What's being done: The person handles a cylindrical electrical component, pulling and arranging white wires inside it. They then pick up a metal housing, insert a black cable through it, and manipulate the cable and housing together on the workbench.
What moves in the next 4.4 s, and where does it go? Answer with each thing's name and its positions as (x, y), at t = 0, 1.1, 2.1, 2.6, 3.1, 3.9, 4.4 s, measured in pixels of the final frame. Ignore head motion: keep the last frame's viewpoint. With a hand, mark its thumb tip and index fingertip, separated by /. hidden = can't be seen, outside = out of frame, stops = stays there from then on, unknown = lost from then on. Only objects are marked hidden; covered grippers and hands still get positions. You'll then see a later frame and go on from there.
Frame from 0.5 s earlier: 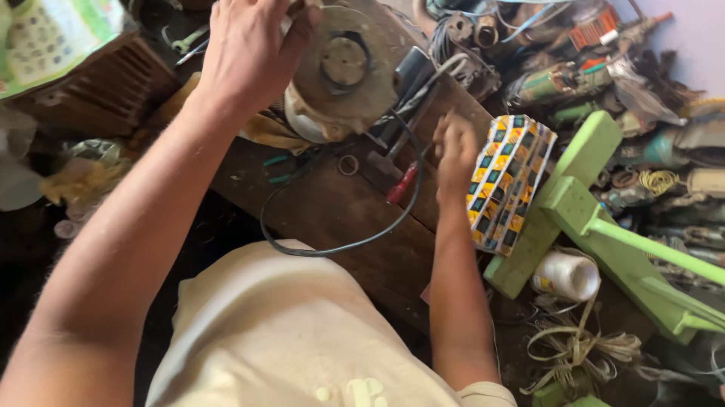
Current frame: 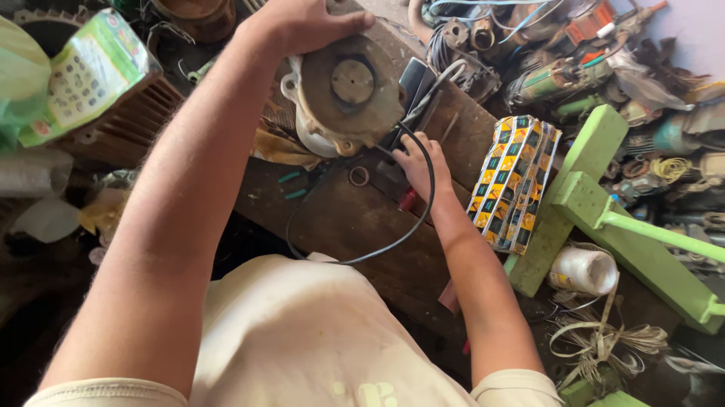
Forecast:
round metal motor housing: hidden (324, 143) (350, 117) (348, 105) (344, 109) (337, 125) (331, 140)
hammer with wooden handle: (392, 158) (408, 146) (420, 216) (361, 168) (356, 178) (417, 164) (425, 129)
black power cable: (379, 251) (354, 236) (335, 249) (333, 243) stops
right hand: (406, 160)/(397, 155) (416, 183)/(415, 163) (409, 229)/(420, 210) (377, 217)/(383, 197) (384, 215)/(382, 200) (426, 215)/(437, 189) (436, 185)/(445, 152)

